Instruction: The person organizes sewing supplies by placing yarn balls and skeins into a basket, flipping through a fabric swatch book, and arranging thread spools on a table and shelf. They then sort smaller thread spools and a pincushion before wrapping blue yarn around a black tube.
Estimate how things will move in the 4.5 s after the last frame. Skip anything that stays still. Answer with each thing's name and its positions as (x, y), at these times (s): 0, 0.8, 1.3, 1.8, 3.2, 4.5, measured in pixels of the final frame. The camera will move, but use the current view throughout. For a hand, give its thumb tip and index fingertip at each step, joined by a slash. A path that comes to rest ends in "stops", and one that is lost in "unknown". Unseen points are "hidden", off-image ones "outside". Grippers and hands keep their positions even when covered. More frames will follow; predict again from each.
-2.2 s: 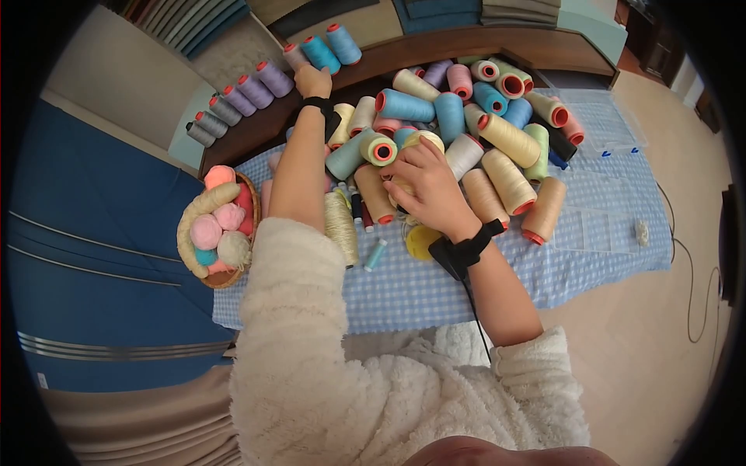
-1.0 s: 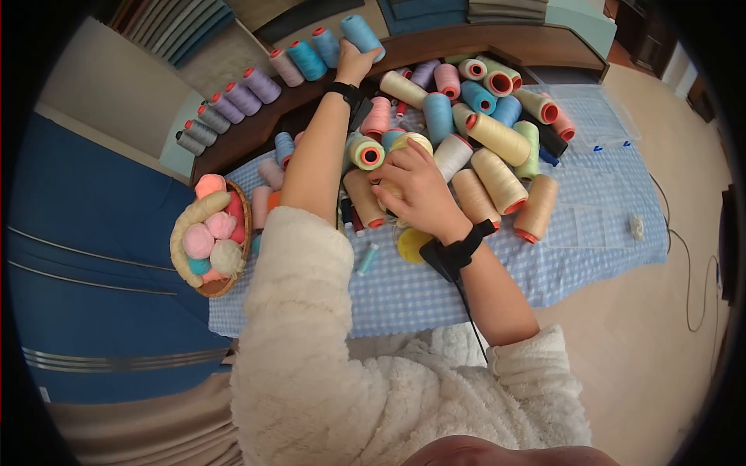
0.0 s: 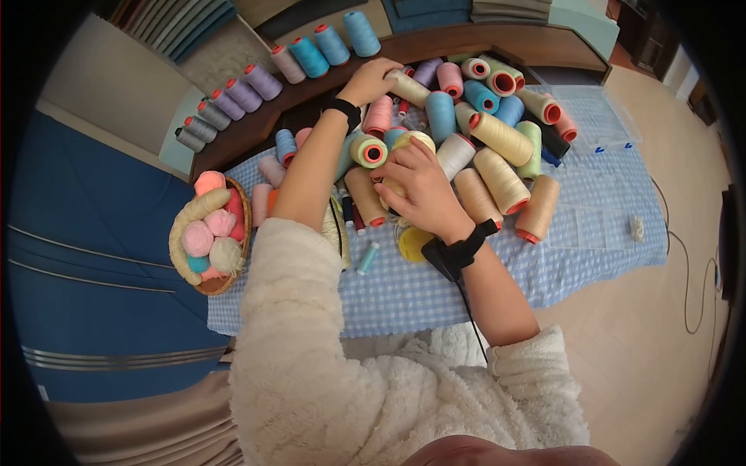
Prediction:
cream thread cone: (408, 89) (408, 110) stops
grey thread cone: hidden hidden hidden (343, 124) (195, 129) (213, 135)
left hand: (389, 80)/(397, 63) (399, 81)/(416, 70) (389, 85)/(389, 83) (324, 142)/(315, 146) (217, 117)/(189, 121) (262, 100)/(244, 97)

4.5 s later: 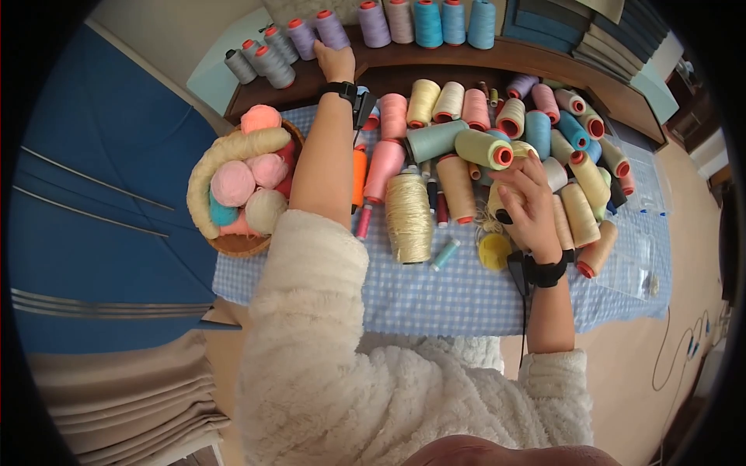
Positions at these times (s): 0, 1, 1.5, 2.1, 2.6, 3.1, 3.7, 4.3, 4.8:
grey thread cone: (275, 68) (275, 68) (275, 68) (275, 68) (275, 68) (272, 63) (295, 46) (299, 40) (299, 40)
purple thread cone: (303, 40) (304, 38) (308, 35) (322, 31) stops
left hand: (343, 47)/(321, 38) (327, 48)/(296, 46) (320, 47)/(290, 47) (329, 44)/(311, 37) (321, 48)/(298, 40) (295, 69)/(255, 79) (323, 61)/(297, 64) (326, 61)/(315, 57) (327, 64)/(313, 56)

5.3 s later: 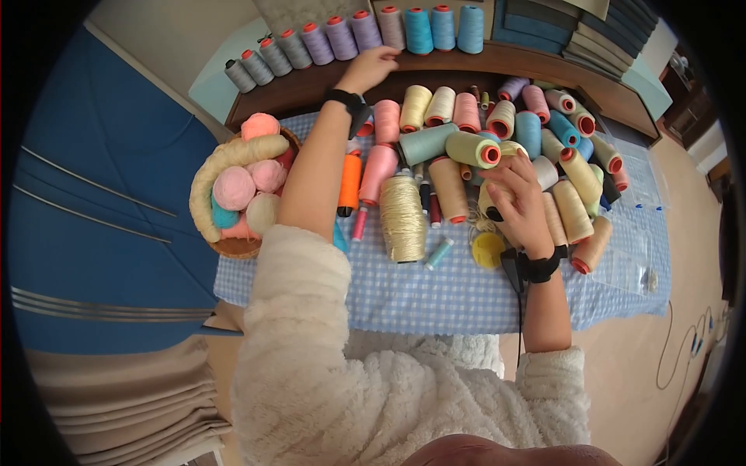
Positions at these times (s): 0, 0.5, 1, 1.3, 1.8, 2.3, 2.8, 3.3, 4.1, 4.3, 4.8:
light blue thread cone: (471, 29) (471, 29) (471, 29) (471, 29) (498, 35) (506, 36) (512, 33) stops
dusty pink thread cone: (392, 28) (392, 28) (392, 28) (392, 28) (392, 28) (392, 28) (392, 28) (392, 28) (392, 28) (392, 28) (422, 24)
turquoise thread cone: (418, 30) (418, 30) (418, 30) (421, 27) (447, 27) stops
sky blue thread cone: (443, 28) (443, 28) (443, 28) (443, 28) (473, 29) (484, 29) stops
left hand: (393, 64)/(395, 52) (435, 66)/(429, 46) (434, 65)/(421, 43) (428, 52)/(403, 36) (448, 54)/(429, 36) (486, 69)/(497, 52) (489, 65)/(491, 51) (428, 72)/(430, 62) (355, 64)/(343, 48) (390, 39)/(376, 9) (429, 36)/(407, 20)

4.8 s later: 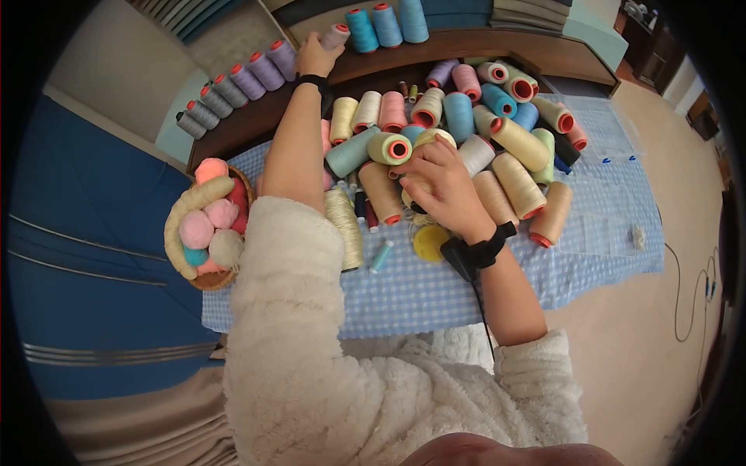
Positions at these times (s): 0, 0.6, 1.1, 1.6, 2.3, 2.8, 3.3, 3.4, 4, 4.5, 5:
dusty pink thread cone: (335, 37) (425, 33) (431, 27) stops
turquoise thread cone: (361, 30) (361, 30) (362, 30) (360, 29) (309, 46) stops
light green thread cone: (389, 148) (389, 148) (389, 148) (389, 148) (389, 148) (389, 148) (389, 148) (389, 148) (389, 148) (361, 91) (464, 33)
left hand: (343, 47)/(321, 37) (431, 34)/(413, 28) (366, 28)/(343, 14) (374, 47)/(344, 38) (331, 60)/(326, 59) (409, 59)/(399, 31) (407, 64)/(393, 44) (400, 66)/(386, 47) (352, 173)/(356, 137) (368, 92)/(361, 84) (472, 39)/(446, 18)

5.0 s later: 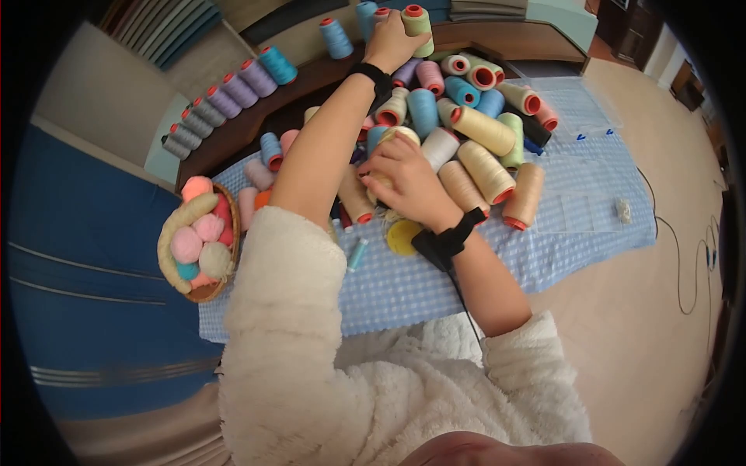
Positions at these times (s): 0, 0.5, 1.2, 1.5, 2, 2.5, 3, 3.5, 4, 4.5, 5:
light green thread cone: (417, 30) (429, 30) (436, 17) stops
pale yellow thread cone: (483, 130) (483, 130) (494, 135) (503, 114) (451, 24) (467, 16) (467, 20) (472, 32) (464, 30) (488, 34) (459, 23)
left hand: (427, 34)/(401, 18) (426, 27)/(406, 20) (493, 152)/(495, 129) (500, 129)/(502, 102) (445, 18)/(435, 6) outside (459, 9)/(461, 13) (471, 37)/(448, 25) (459, 25)/(441, 21) (475, 41)/(468, 30) (463, 35)/(437, 21)
right hand: (369, 181)/(368, 174) (369, 180)/(366, 163) (369, 195)/(361, 179) (365, 204)/(361, 191) (371, 188)/(366, 174) (382, 175)/(372, 149) (381, 174)/(373, 145) (384, 164)/(379, 136) stops

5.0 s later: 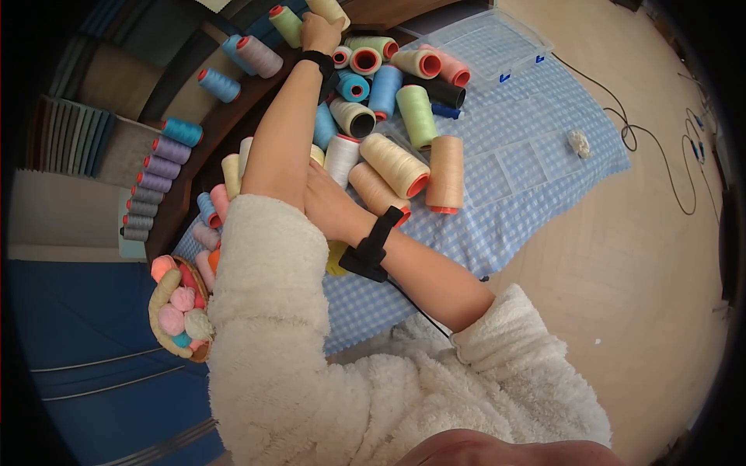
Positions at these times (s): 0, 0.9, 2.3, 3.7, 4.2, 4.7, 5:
light green thread cone: (416, 116) (419, 124) (274, 22) (309, 12) stops
pale sage thread cone: (365, 57) (365, 57) (365, 57) (365, 57) (365, 55) (365, 52) (355, 19)
left hand: (343, 20)/(313, 17) (438, 108)/(419, 82) (262, 13)/(278, 7) (341, 21)/(327, 14) (388, 71)/(394, 54) (365, 51)/(363, 38) (323, 9)/(337, 13)
right hand: (275, 208)/(262, 176) (276, 228)/(265, 199) (280, 234)/(258, 212) unknown

